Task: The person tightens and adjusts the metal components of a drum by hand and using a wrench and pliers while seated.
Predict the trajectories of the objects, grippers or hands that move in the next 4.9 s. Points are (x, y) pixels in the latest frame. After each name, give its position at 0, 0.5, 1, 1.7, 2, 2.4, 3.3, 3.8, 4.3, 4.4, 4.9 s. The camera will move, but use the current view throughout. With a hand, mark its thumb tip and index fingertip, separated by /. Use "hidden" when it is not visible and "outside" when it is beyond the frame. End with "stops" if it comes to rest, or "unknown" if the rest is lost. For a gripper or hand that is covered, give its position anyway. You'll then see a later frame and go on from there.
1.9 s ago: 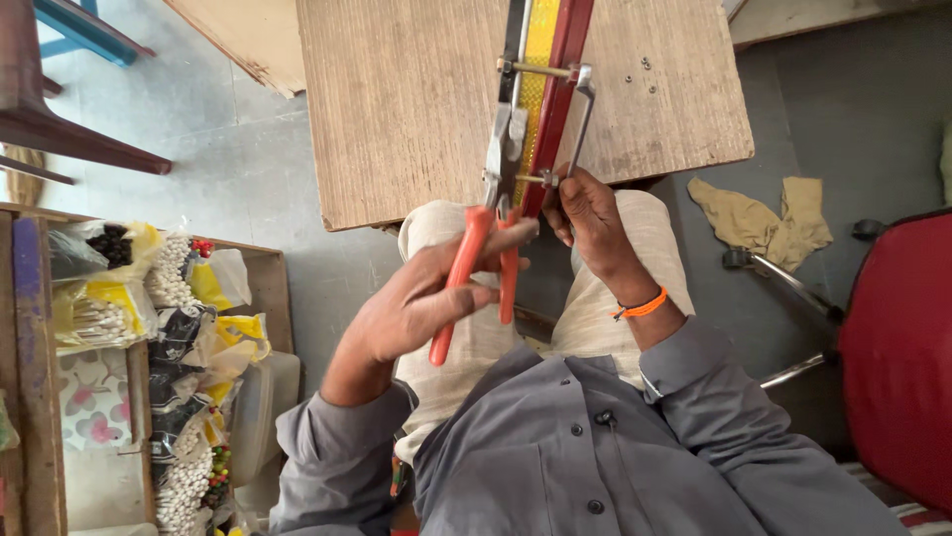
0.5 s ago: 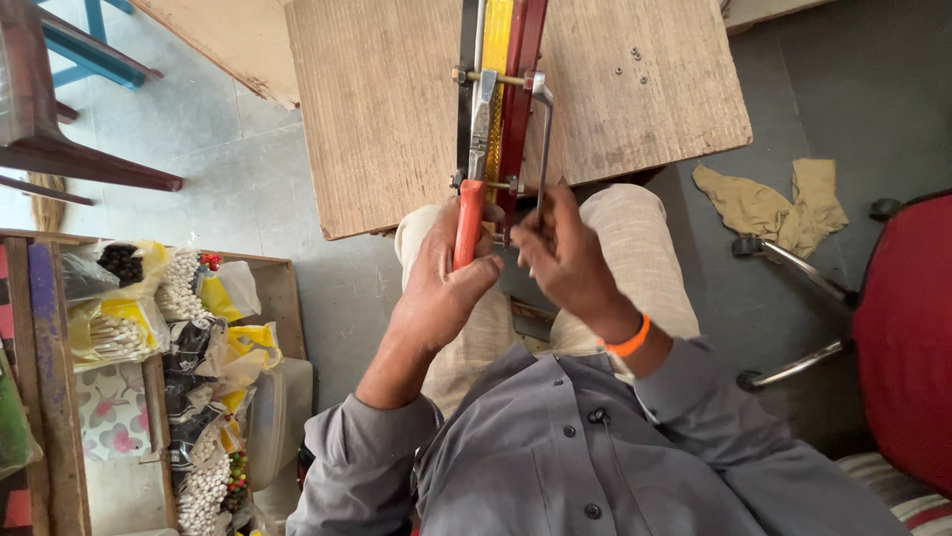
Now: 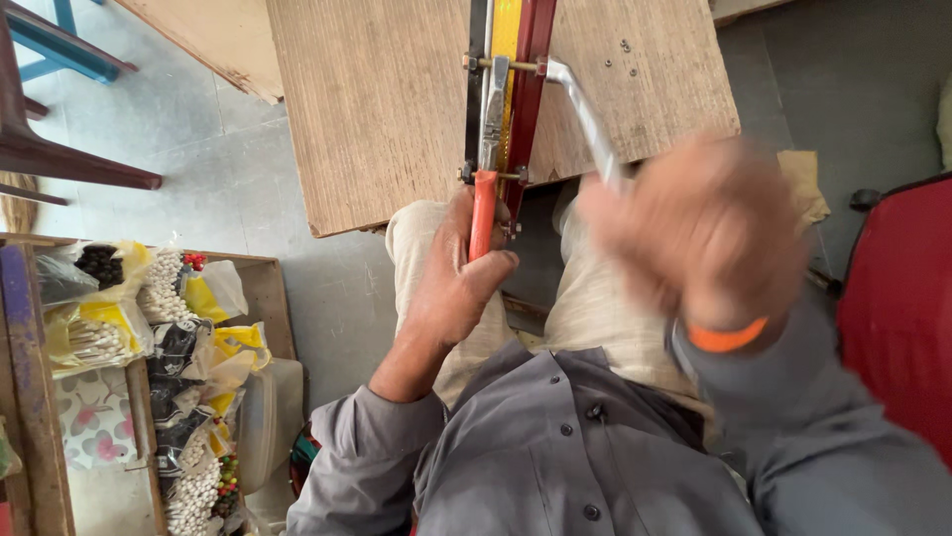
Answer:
red and yellow drum: (510, 82) (518, 78) (506, 73) (509, 67) (506, 69) (505, 69) (509, 64) (507, 71) (528, 73) (529, 74) (507, 78)
red-handled pliers: (486, 167) (494, 170) (486, 168) (490, 179) (491, 175) (491, 178) (495, 181) (496, 190) (505, 189) (506, 193) (494, 193)
silver ring wrench: (589, 122) (572, 30) (569, 167) (558, 156) (554, 152) (570, 193) (564, 159) (618, 132) (581, 34) (574, 88) (556, 176)
left hand: (507, 261)/(503, 210) (514, 264)/(510, 209) (510, 257)/(505, 212) (516, 270)/(508, 224) (513, 265)/(509, 215) (515, 270)/(507, 222) (517, 272)/(511, 225) (521, 281)/(512, 234) (527, 287)/(522, 227) (526, 286)/(521, 228) (514, 284)/(507, 223)
right hand: (610, 216)/(620, 179) (572, 1)/(562, 24) (525, 333)/(576, 303) unknown

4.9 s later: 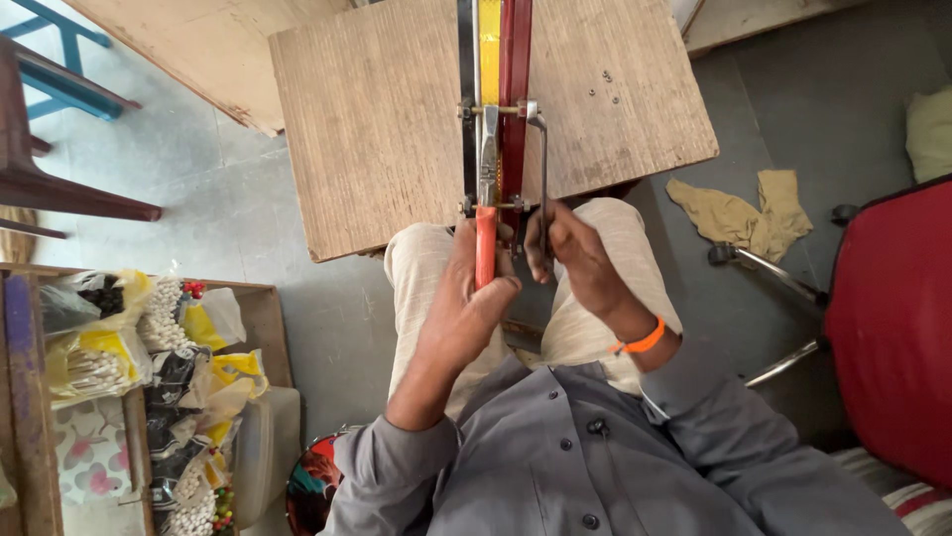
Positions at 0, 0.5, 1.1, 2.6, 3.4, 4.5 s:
red and yellow drum: (495, 97) (513, 107) (506, 98) (497, 94) (481, 59) (493, 113)
red-handled pliers: (486, 203) (403, 252) (390, 175) stops
silver ring wrench: (543, 179) (557, 151) (527, 133) (614, 107) (577, 54) hidden
small metal nut: (616, 100) (616, 100) (616, 100) (616, 100) (618, 77) (562, 96)
left hand: (509, 287)/(500, 230) (409, 315)/(412, 257) (397, 198)/(375, 171) (479, 73)/(448, 18) (478, 137)/(423, 94) (481, 162)/(441, 108)
right hand: (564, 236)/(533, 241) (572, 186)/(555, 214) (563, 190)/(544, 215) (602, 159)/(579, 181) (622, 96)/(621, 75) (563, 112)/(567, 95)

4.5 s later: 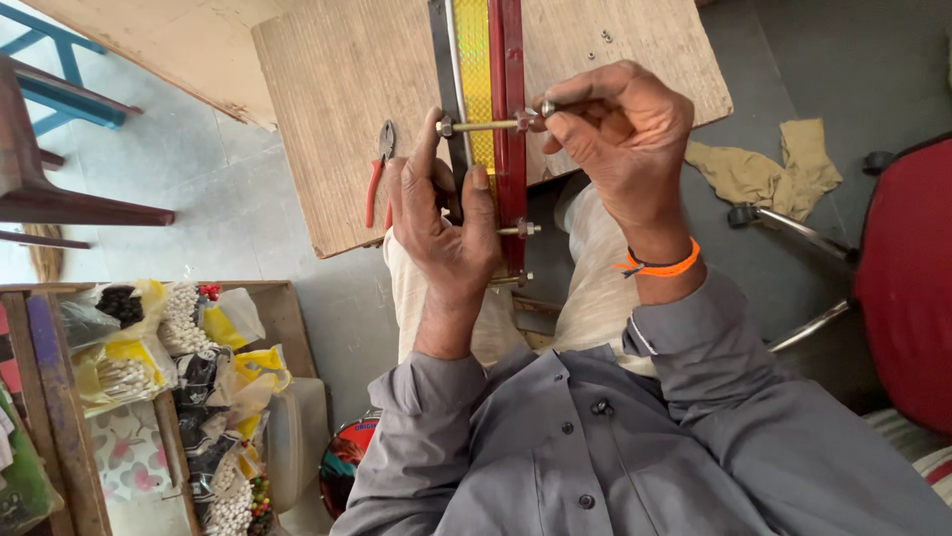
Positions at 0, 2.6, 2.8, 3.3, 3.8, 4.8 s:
red and yellow drum: (482, 119) (469, 184) (446, 201) (426, 195) (434, 192) (485, 113)
small metal nut: (547, 109) hidden hidden hidden hidden (518, 172)
left hand: (474, 170)/(428, 119) (529, 166)/(498, 148) (486, 184)/(463, 162) (456, 191)/(407, 153) (465, 205)/(417, 173) (476, 203)/(431, 150)
right hand: (555, 113)/(558, 94) (532, 169)/(544, 156) (539, 167)/(553, 154) (546, 154)/(561, 140) (512, 151)/(531, 134) (556, 164)/(560, 172)

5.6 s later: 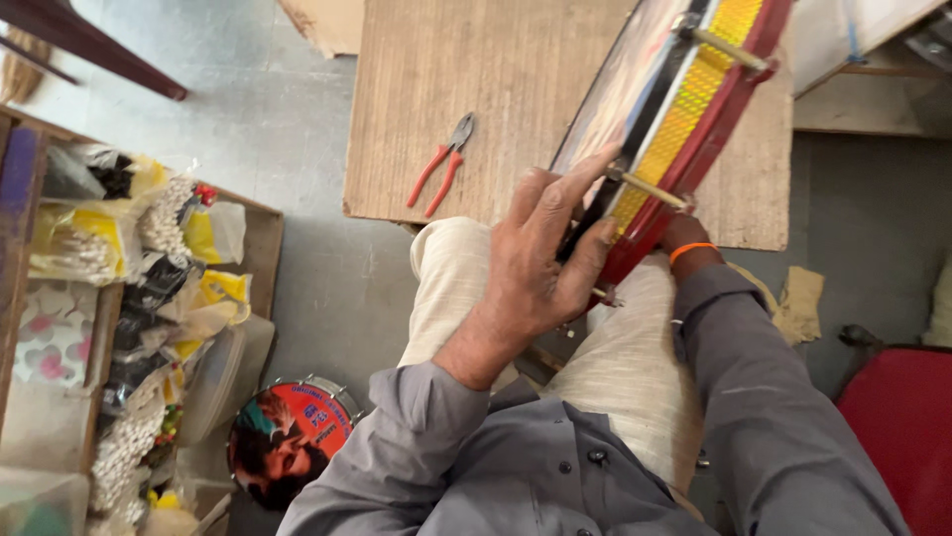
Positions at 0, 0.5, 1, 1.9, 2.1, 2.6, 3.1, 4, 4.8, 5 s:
red and yellow drum: (669, 127) (663, 172) (660, 184) (659, 164) (663, 158) (664, 166) (676, 185) (656, 181) (667, 189) (659, 189)
red-handled pliers: (445, 161) (445, 161) (445, 161) (445, 161) (445, 161) (445, 161) (445, 161) (445, 161) (434, 140) (422, 154)
silver ring wrench: hidden (756, 175) (837, 235) (834, 194) (824, 145) (705, 184) (772, 314) (688, 237) (735, 255) (715, 242)
left hand: (610, 223)/(601, 153) (611, 208)/(607, 137) (613, 213)/(609, 147) (619, 217)/(618, 154) (619, 215)/(624, 148) (634, 195)/(630, 127) (647, 212)/(648, 144) (568, 229)/(566, 178) (437, 170)/(428, 144) (425, 179)/(419, 166)
right hand: (645, 208)/(649, 200) (768, 193)/(757, 192) (858, 214)/(830, 213) (892, 190)/(931, 131) (851, 186)/(912, 107) (634, 235)/(630, 213) (767, 431)/(757, 437) (639, 268)/(616, 251) (653, 274)/(648, 256) (652, 268)/(640, 258)

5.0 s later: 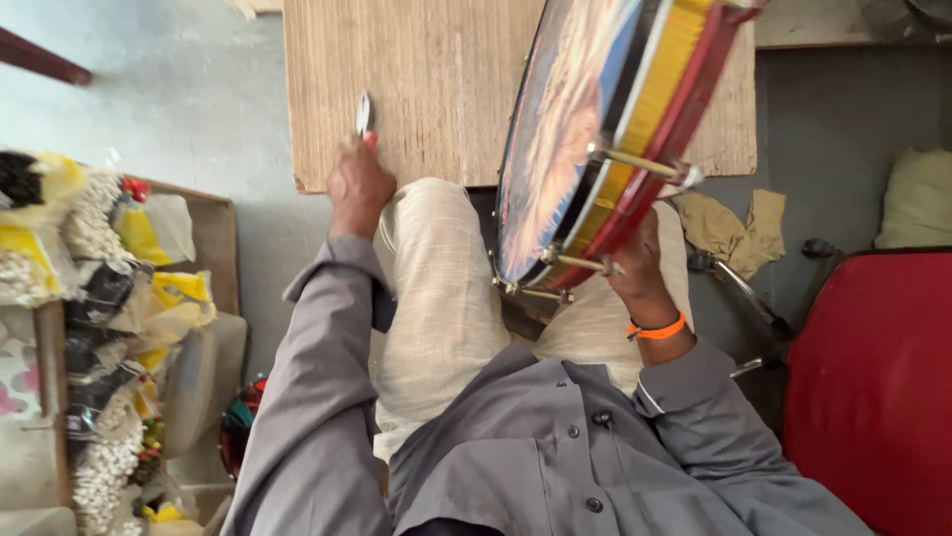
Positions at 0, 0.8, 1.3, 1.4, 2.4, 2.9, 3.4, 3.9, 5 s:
red and yellow drum: (617, 134) (582, 124) (575, 124) (568, 121) (574, 128) (609, 141) (609, 145) (598, 136) (611, 143)
red-handled pliers: (366, 134) (511, 354) (554, 310) (554, 305) (523, 269) (550, 261) (553, 270) (551, 263) (565, 279)
silver ring wrench: (681, 182) (619, 176) (611, 189) (607, 188) (591, 190) (632, 254) (608, 213) (590, 182) (615, 124)
left hand: (375, 161)/(366, 148) (523, 468)/(557, 334) (608, 433)/(597, 287) (603, 427)/(595, 282) (549, 369)/(541, 313) (575, 365)/(567, 304) (570, 372)/(560, 326) (570, 367)/(569, 299) (591, 385)/(581, 307)
right hand: (622, 219)/(608, 210) (610, 205)/(586, 213) (614, 216)/(573, 207) (610, 216)/(573, 213) (600, 216)/(561, 196) (585, 374)/(619, 353) unknown

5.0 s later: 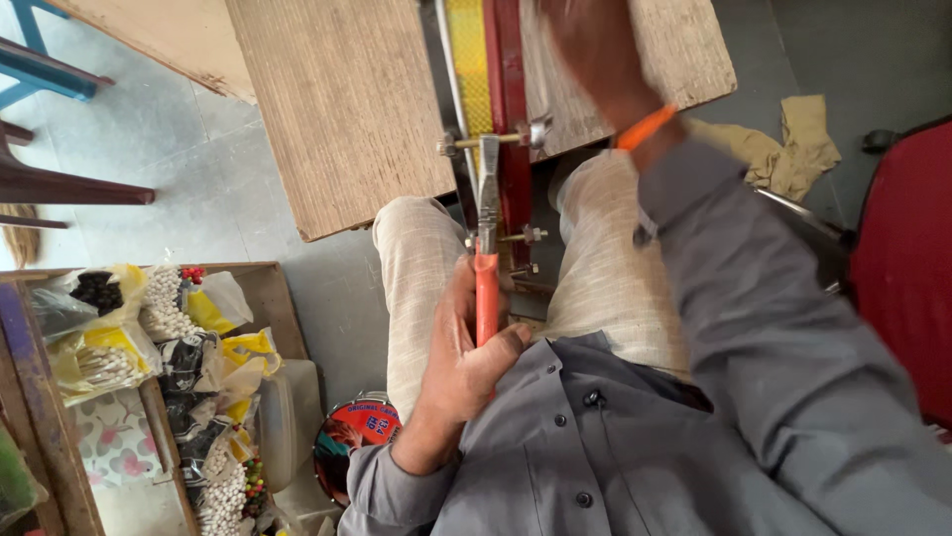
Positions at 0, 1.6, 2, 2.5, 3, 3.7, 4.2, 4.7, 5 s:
red and yellow drum: (483, 112) (492, 108) (502, 110) (512, 116) (544, 96) (530, 107) (505, 100) (515, 111) (537, 95)
red-handled pliers: (486, 246) (499, 244) (501, 235) (452, 359) (354, 203) (341, 182) stops
silver ring wrench: (541, 89) hidden (559, 129) (560, 140) (615, 121) (597, 136) (622, 115) (642, 104) (571, 166)
left hand: (524, 338)/(511, 269) (531, 331)/(517, 275) (533, 328)/(521, 267) (426, 423)/(468, 353) (372, 230)/(344, 207) (373, 193)/(362, 165) (485, 179)/(452, 192) (533, 237)/(496, 237) (520, 245)/(492, 239)

